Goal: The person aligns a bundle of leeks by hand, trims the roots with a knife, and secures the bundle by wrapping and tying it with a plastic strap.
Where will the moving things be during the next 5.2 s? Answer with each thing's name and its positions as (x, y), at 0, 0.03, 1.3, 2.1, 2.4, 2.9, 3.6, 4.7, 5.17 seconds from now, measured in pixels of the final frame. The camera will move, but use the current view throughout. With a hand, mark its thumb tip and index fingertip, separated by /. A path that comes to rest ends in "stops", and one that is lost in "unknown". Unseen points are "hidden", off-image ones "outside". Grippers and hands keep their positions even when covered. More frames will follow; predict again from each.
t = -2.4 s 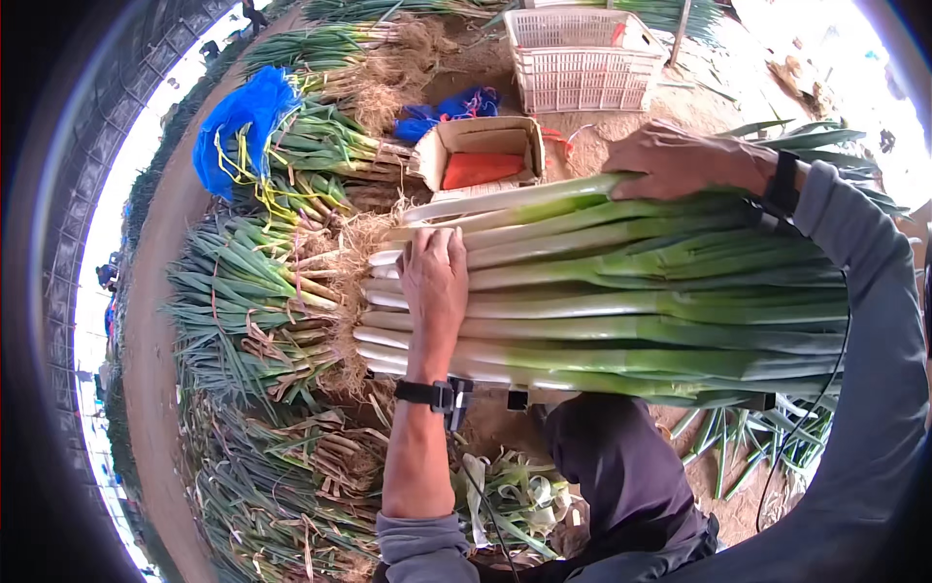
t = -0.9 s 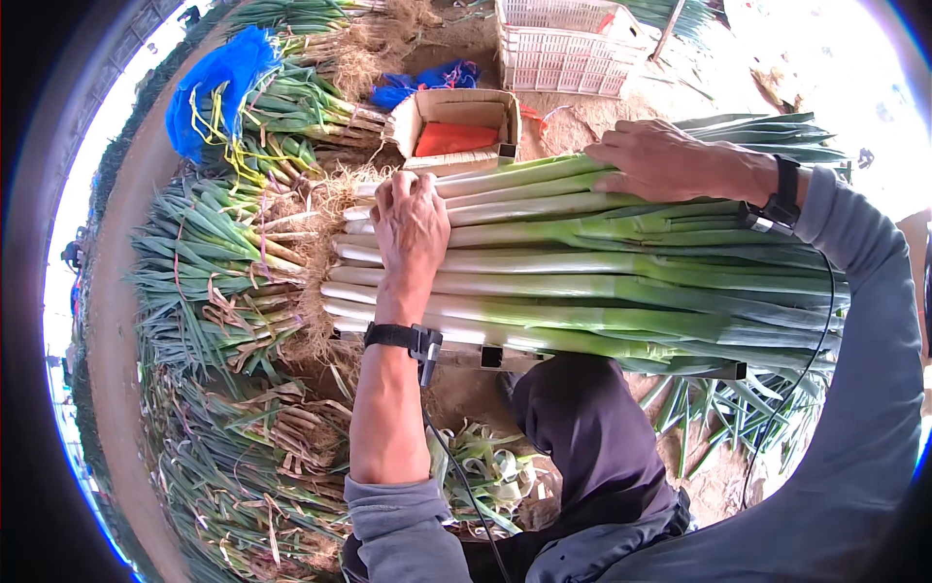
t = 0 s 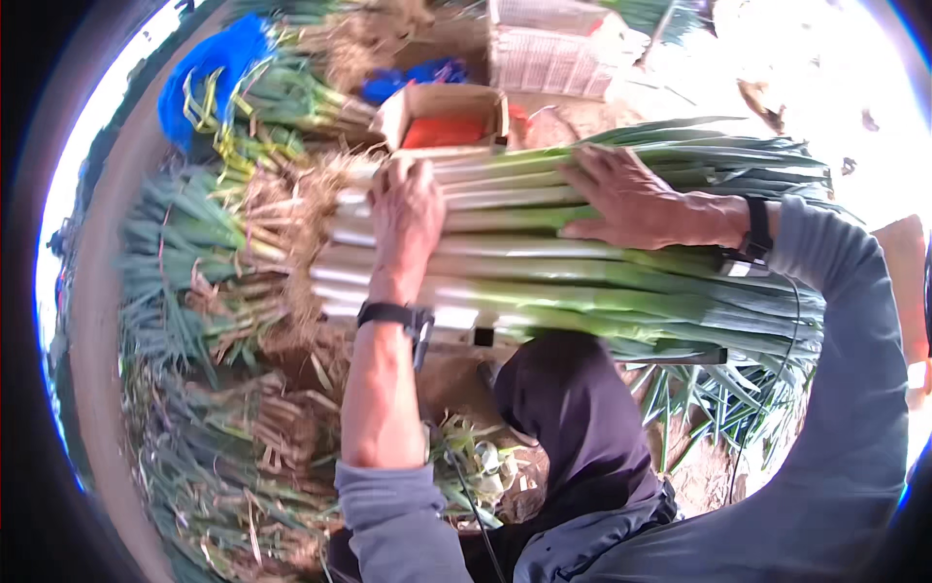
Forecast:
bundle of peeled leeks: (553, 245) (554, 241) (573, 240) (597, 235) (603, 237) (585, 248) (528, 257) (523, 234) (550, 215)
left hand: (432, 179)/(430, 164) (429, 181)/(427, 166) (418, 189)/(416, 176) (412, 189)/(414, 174) (414, 187)/(416, 174) (412, 191)/(415, 175) (444, 185)/(439, 173) (433, 221)/(424, 190) (427, 222)/(426, 191)
right hand: (571, 228)/(565, 165) (567, 217)/(561, 159) (616, 133)/(638, 149) (705, 163)/(691, 168) (701, 176)/(702, 182) (686, 164)/(687, 174) (570, 216)/(577, 164) (575, 244)/(568, 173) (569, 239)/(566, 176)

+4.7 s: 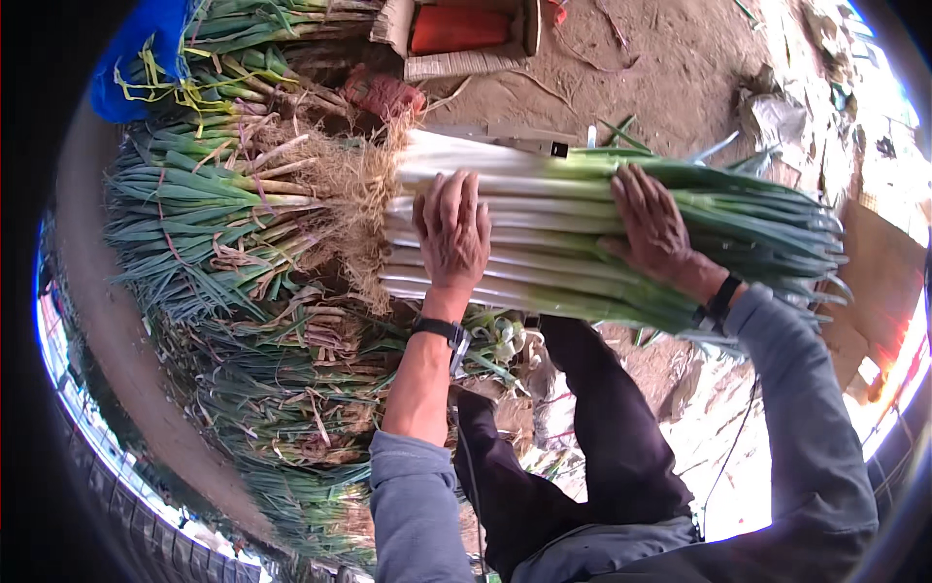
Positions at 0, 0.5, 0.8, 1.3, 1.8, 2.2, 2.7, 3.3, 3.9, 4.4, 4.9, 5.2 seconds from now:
bundle of peeled leeks: (568, 236) (592, 221) (568, 229) (570, 224) (566, 224) (538, 168) (534, 150) (550, 214) (582, 217) (565, 214) (556, 227) (569, 236)
long knife with red handle: hidden hidden hidden hidden hidden (578, 257) (567, 296) (582, 429) hidden hidden hidden hidden
left hand: (484, 207)/(473, 175) (477, 203)/(474, 172) (481, 204)/(477, 173) (472, 200)/(470, 172) (435, 182)/(426, 156) (432, 161)/(409, 130) (408, 153)/(392, 121) (450, 178)/(442, 149) (467, 191)/(462, 161) (484, 196)/(481, 165) (492, 203)/(480, 166) (504, 197)/(484, 157)
right hand: (608, 236)/(619, 174) (605, 238)/(616, 177) (612, 246)/(615, 182) (594, 349)/(591, 330) (589, 311)/(590, 311) (569, 278)/(584, 277) (551, 332)/(545, 332) (538, 452)/(543, 455) (544, 205)/(543, 176) (564, 206)/(561, 188) (568, 221)/(560, 195) (598, 197)/(582, 177)

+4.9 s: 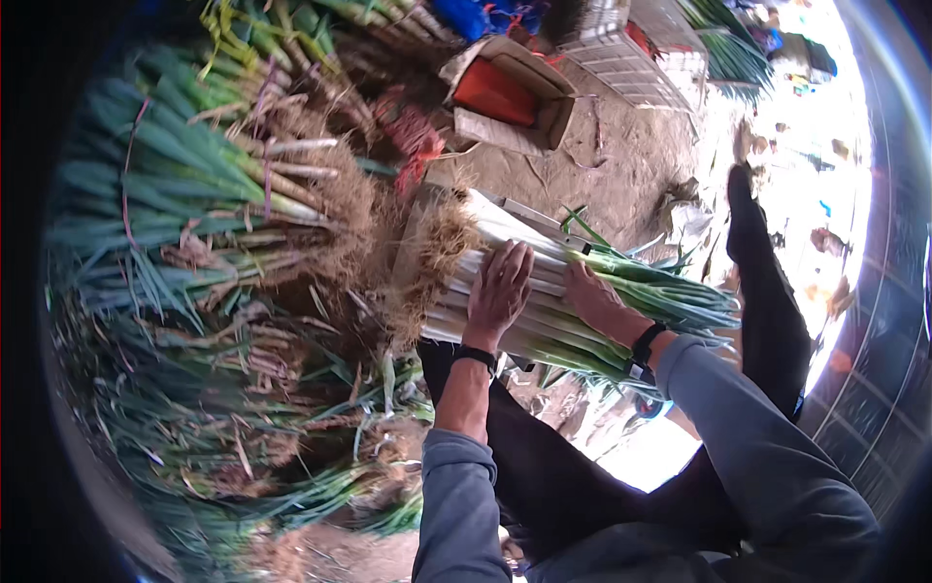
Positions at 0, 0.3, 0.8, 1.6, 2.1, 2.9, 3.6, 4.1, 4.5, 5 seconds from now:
bundle of peeled leeks: (561, 303) (561, 309) (556, 292) (543, 291) (542, 282) (535, 308) stops
pink plastic strap: (599, 134) (599, 134) (599, 134) (617, 114) (601, 129) (398, 254) (429, 333) (465, 256) (499, 188) (500, 191)
left hand: (526, 278)/(531, 249) (535, 275)/(535, 243) (525, 290)/(531, 258) (518, 328)/(514, 308) (520, 302)/(522, 278) (347, 383)/(343, 375) (441, 346)/(437, 344) (451, 325)/(443, 318) (464, 327)/(458, 318) (454, 352)/(448, 344)
right hand: (570, 300)/(568, 280) (583, 283)/(575, 265) (575, 233)/(570, 226) (573, 133)/(577, 132) (606, 144)/(608, 153) (477, 128)/(467, 124) (492, 206)/(485, 202) (513, 194)/(508, 192) (507, 192)/(504, 182) (496, 183)/(501, 195)

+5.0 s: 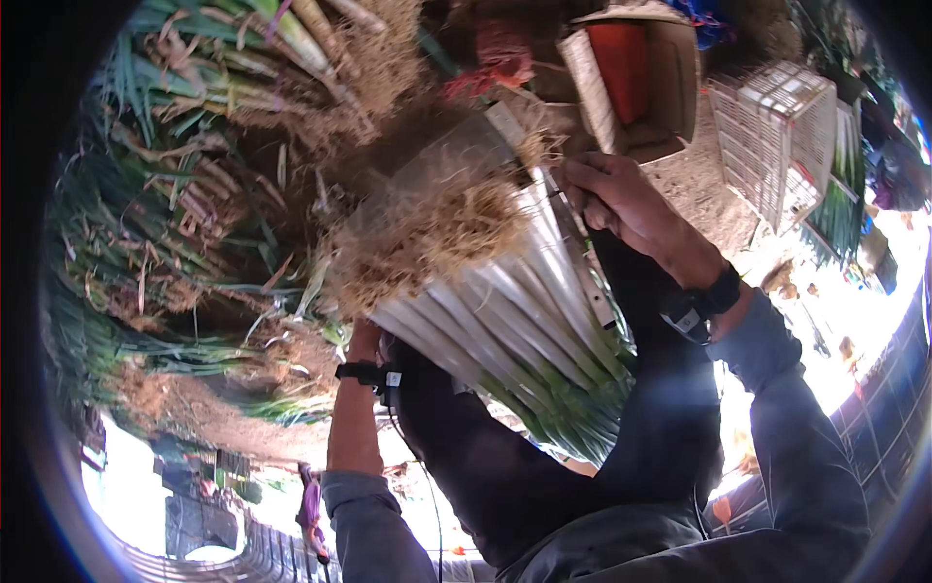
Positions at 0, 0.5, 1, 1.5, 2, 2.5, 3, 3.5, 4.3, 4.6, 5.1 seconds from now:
pink plastic strap: (553, 172) (562, 202) (554, 217) (521, 247) (519, 242) (555, 192) (525, 238) (524, 223) (511, 219) (531, 205) (494, 224)
left hand: (394, 301)/(393, 290) (356, 317)/(366, 326) (375, 337)/(381, 330) (429, 319)/(441, 300) (450, 303)/(455, 286) (352, 369)/(358, 355) (459, 302)/(470, 268) (472, 287)/(493, 256) (474, 260)/(484, 248) (489, 259)/(504, 251) (454, 280)/(475, 276)
right hand: (566, 169)/(561, 187) (593, 201)/(588, 213) (596, 242)/(592, 255) (503, 287)/(508, 285) (506, 289)/(510, 280) (585, 213)/(575, 222) (551, 259)/(554, 266) (511, 294)/(510, 289) (539, 189)/(529, 179) (535, 139)/(529, 139) (504, 149)/(515, 124)

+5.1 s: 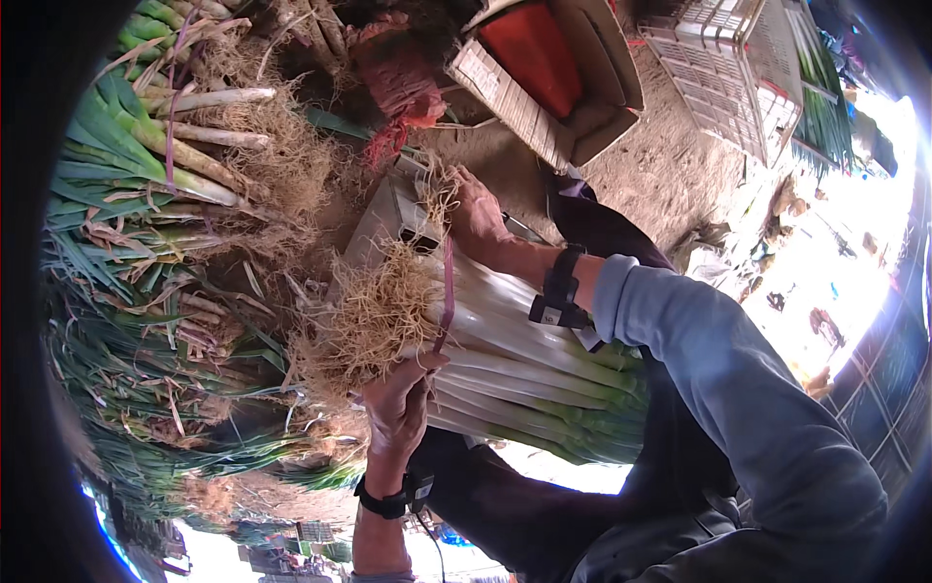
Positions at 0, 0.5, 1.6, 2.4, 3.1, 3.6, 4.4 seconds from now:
pink plastic strap: (447, 291) (441, 288) (459, 284) (457, 296) (441, 280) (444, 269) (442, 265)
folded red mesh sack: (399, 83) (399, 83) (387, 103) (490, 442) (469, 410) (475, 392) (457, 418)
left hand: (423, 365)/(439, 359) (410, 368)/(429, 357) (442, 362)/(444, 341) (449, 314)/(455, 297) (412, 335)/(417, 320) (418, 338)/(413, 331) (405, 338)/(417, 323)
right hand: (436, 201)/(439, 168) (464, 146)/(461, 134) (424, 97)/(431, 82) (533, 398)/(512, 378) (481, 371)/(497, 346) (487, 361)/(503, 329) (449, 341)/(438, 308)

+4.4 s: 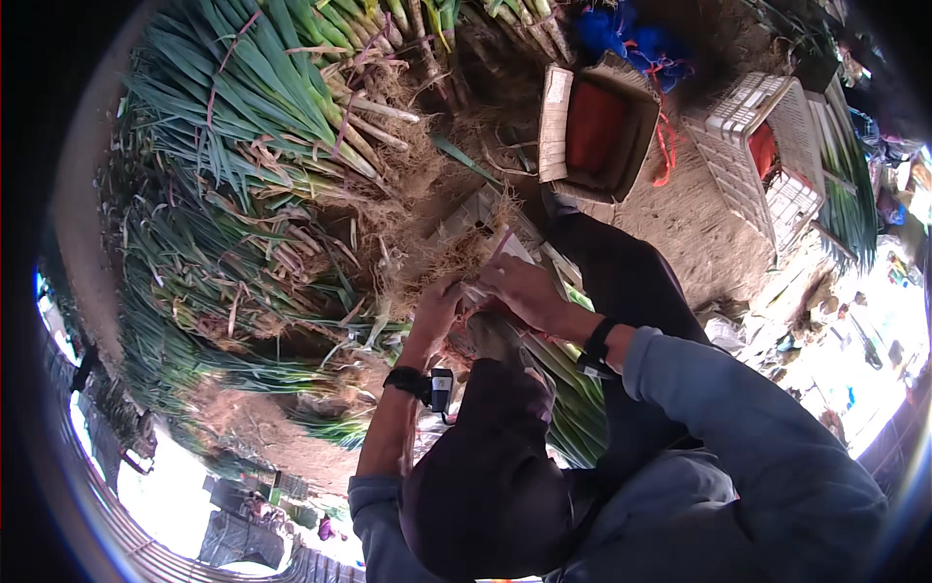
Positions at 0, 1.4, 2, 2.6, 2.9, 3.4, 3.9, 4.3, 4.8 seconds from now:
pink plastic strap: (498, 248) (443, 289) (445, 288) (451, 282) (449, 279) (452, 282) (475, 272) (485, 268) (474, 271)
left hand: (463, 283)/(473, 279) (392, 325)/(399, 321) (376, 368)/(373, 356) (401, 329)/(394, 310) (433, 302)/(435, 282) (450, 293)/(457, 273) (445, 289)/(453, 283) (449, 290)/(451, 281) (444, 284)/(443, 277)
right hand: (489, 289)/(488, 269) (492, 259)/(494, 250) (519, 209)/(519, 216) (510, 239)/(515, 247) (471, 280)/(471, 276) (461, 293)/(457, 289) (473, 322)/(466, 319) (440, 317)/(434, 310) (444, 303)/(441, 312)

